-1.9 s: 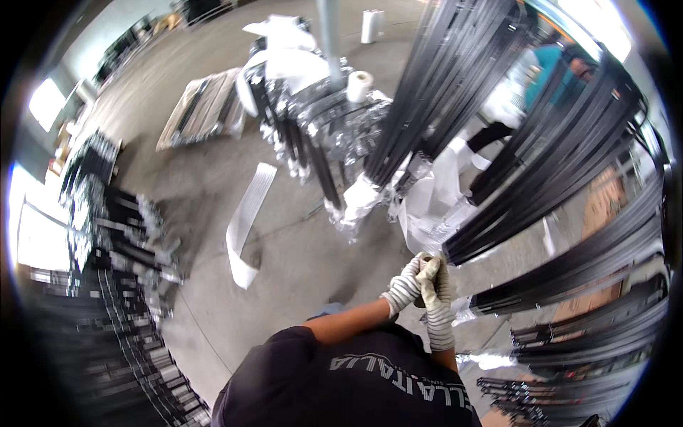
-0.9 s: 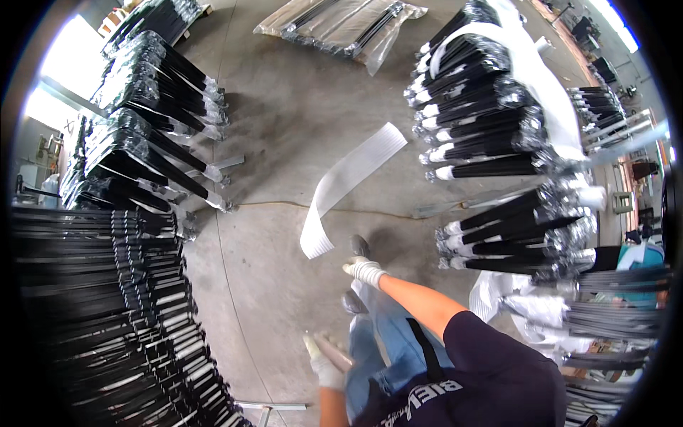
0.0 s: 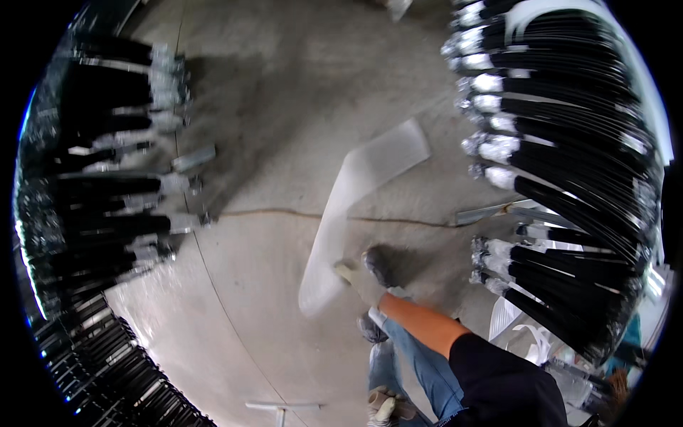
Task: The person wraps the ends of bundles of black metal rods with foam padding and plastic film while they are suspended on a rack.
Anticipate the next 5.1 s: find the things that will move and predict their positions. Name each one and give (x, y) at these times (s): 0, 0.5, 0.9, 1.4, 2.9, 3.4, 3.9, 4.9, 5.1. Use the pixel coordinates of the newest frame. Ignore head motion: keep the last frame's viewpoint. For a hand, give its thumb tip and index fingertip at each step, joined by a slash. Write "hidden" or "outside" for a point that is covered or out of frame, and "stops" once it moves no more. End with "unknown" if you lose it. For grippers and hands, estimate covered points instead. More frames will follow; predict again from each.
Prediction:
white foam padding strip: (341, 203) outside outside outside outside outside outside outside outside
small roll of plastic film: (384, 410) outside outside outside outside outside outside outside outside
left hand: (390, 400)/(393, 390) outside unknown
right hand: (337, 268)/(335, 266) (512, 423)/(497, 416) outside outside outside outside outside outside outside

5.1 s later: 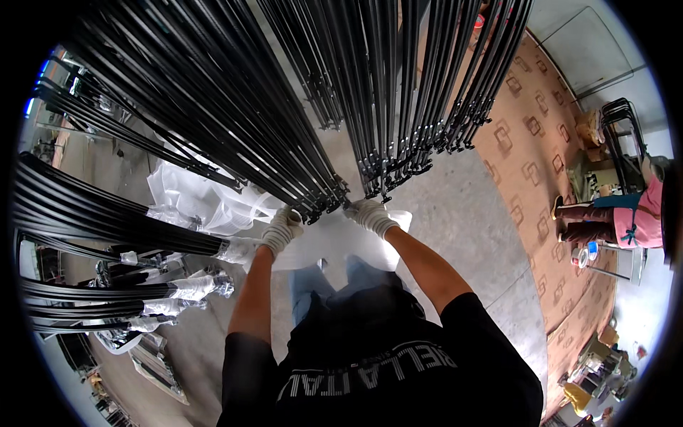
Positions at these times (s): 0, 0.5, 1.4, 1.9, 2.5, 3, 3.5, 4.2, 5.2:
white foam padding strip: (331, 240) (329, 248) (342, 251) (346, 243) (339, 256) (329, 257) (328, 266) (328, 262) (319, 269)
small roll of plastic film: (293, 218) (292, 220) (310, 218) (305, 218) (282, 240) (281, 238) (288, 243) (282, 237) (299, 241)
bundle of black metal rods: (219, 112) (222, 122) (226, 127) (215, 138) (194, 168) (191, 158) (190, 158) (206, 150) (236, 151)
left hand: (299, 222)/(296, 215) (295, 220)/(296, 214) (309, 233)/(312, 223) (309, 233)/(310, 223) (287, 251)/(288, 240) (287, 250)/(306, 227) (300, 254)/(298, 240) (288, 249)/(290, 239) (316, 254)/(315, 236)
right hand: (345, 216)/(351, 213) (344, 218)/(348, 215) (350, 209)/(350, 203) (338, 207)/(340, 195) (321, 225)/(320, 222) (321, 231)/(320, 230) (327, 225)/(324, 225) (326, 225)/(322, 222) (339, 224)/(337, 218)

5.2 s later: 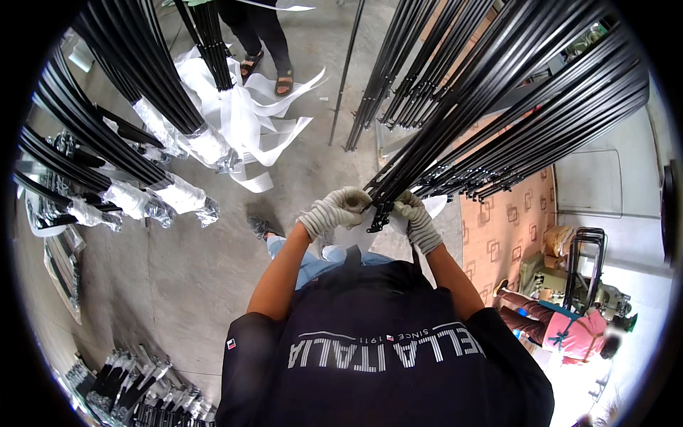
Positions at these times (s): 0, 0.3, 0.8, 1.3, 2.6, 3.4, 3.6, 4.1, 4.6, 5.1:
white foam padding strip: (354, 237) (351, 233) (354, 225) (346, 222) (371, 208) (364, 209) (366, 209) (381, 207) (376, 218) (399, 227)
small roll of plastic film: (351, 201) (351, 200) (354, 196) (311, 203) hidden hidden hidden (358, 186) (368, 225) (378, 192)
bundle of black metal rods: (464, 101) (460, 99) (457, 99) (424, 104) (355, 60) (357, 64) (363, 52) (381, 48) (347, 54) (326, 21)
left hand: (362, 221)/(370, 204) (356, 213)/(367, 203) (362, 202)/(369, 188) (356, 194)/(363, 175) (331, 197)/(332, 185) (341, 184)/(338, 179) (346, 181)/(341, 176) (369, 184)/(371, 169) (394, 197)/(385, 173) (398, 168)/(392, 157)
right hand: (397, 205)/(395, 199) (398, 196)/(392, 190) (397, 186)/(395, 179) (396, 189)/(394, 189) (377, 194)/(370, 173) (384, 183)/(388, 181) (382, 185)/(385, 184) (379, 191)/(381, 182) (367, 205)/(368, 190) (367, 212)/(366, 203)

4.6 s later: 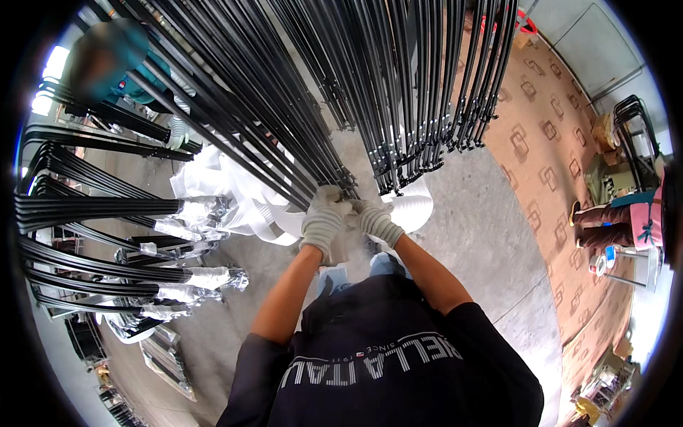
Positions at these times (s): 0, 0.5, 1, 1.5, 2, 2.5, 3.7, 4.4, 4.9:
white foam padding strip: (357, 226) (388, 223) (373, 225) (381, 242) (381, 222) (389, 209) (368, 206) (360, 220) (352, 221)
small roll of plastic film: (337, 241) (326, 211) (323, 215) (335, 219) (338, 221) (339, 216) (261, 216) (299, 210) (317, 206)
bundle of black metal rods: (240, 123) (209, 115) (219, 116) (230, 130) (236, 129) (242, 129) (240, 75) (208, 128) (196, 130)
left hand: (347, 206)/(333, 188) (331, 181)/(327, 173) (341, 192)/(342, 199) (346, 197)/(352, 199) (356, 206)/(359, 203) (354, 202)/(358, 193) (270, 176)/(267, 166) (359, 198)/(365, 176) (348, 189)/(340, 191)
right hand: (341, 221)/(341, 205) (344, 226)/(348, 216) (361, 215)/(366, 212) (351, 227)/(359, 226) (376, 207)/(379, 206) (387, 190)/(388, 185) (371, 181)/(376, 177) (352, 194)/(355, 186) (345, 195)/(349, 190)

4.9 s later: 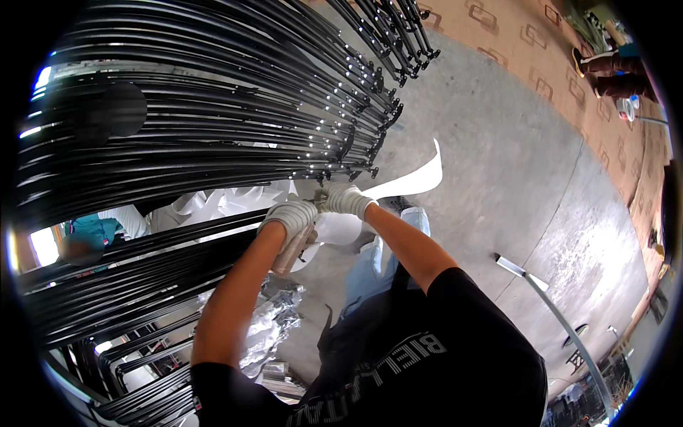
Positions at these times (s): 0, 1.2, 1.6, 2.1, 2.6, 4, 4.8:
white foam padding strip: (341, 227) (345, 228) (339, 231) (335, 235) (334, 225) (318, 240) (315, 236)
small roll of plastic film: (292, 250) (278, 235) (276, 217) (268, 217) (259, 217) (294, 307) hidden
bundle of black metal rods: (155, 272) (152, 276) (140, 277) (136, 280) (134, 280) (185, 226) (226, 167)
left hand: (309, 214)/(305, 217) (320, 224)/(313, 219) (301, 219)/(296, 214) (294, 234)/(292, 223) (300, 221)/(299, 214) (282, 273)/(276, 264) (279, 262)/(279, 260)
right hand: (317, 209)/(320, 198) (320, 209)/(313, 202) (315, 215)/(309, 206) (309, 229)/(307, 218) (310, 205)/(312, 196) (307, 196)/(306, 193) (306, 170)/(312, 165)

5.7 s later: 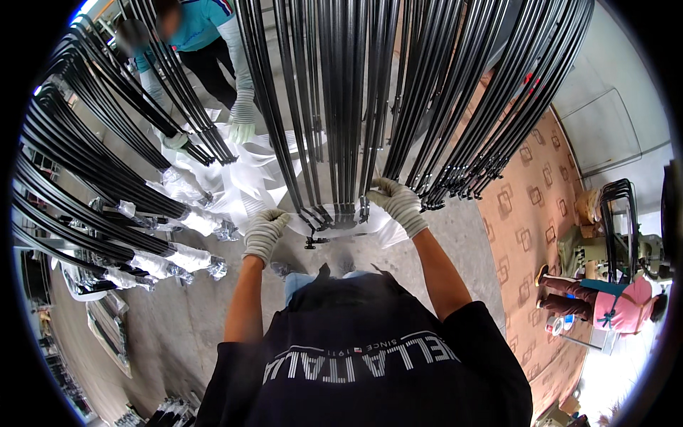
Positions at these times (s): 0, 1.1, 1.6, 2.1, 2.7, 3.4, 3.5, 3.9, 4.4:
white foam padding strip: (341, 222) (330, 225) (334, 234) (331, 241) (337, 254) (359, 247) (362, 248) (391, 230) (398, 227)
small roll of plastic film: hidden (265, 243) (269, 239) (288, 255) (316, 278) (303, 262) (297, 251) (319, 250) hidden
bundle of black metal rods: (326, 112) (316, 110) (328, 126) (316, 135) (308, 137) (352, 126) (355, 127) (344, 128) (344, 128)
left hand: (287, 215)/(286, 216) (278, 202)/(279, 206) (289, 201)/(288, 202) (282, 209)/(280, 207) (321, 231)/(322, 230) (351, 235)/(354, 215) (353, 231)/(350, 218) (365, 219)/(356, 235) (384, 217)/(381, 217)
right hand: (368, 194)/(372, 185) (373, 197)/(378, 193) (374, 200)/(376, 205) (363, 208)/(363, 214) (339, 235)/(348, 213) (368, 242)/(363, 217) (377, 243)/(373, 215) (431, 223)/(423, 211) (417, 234)/(415, 227)

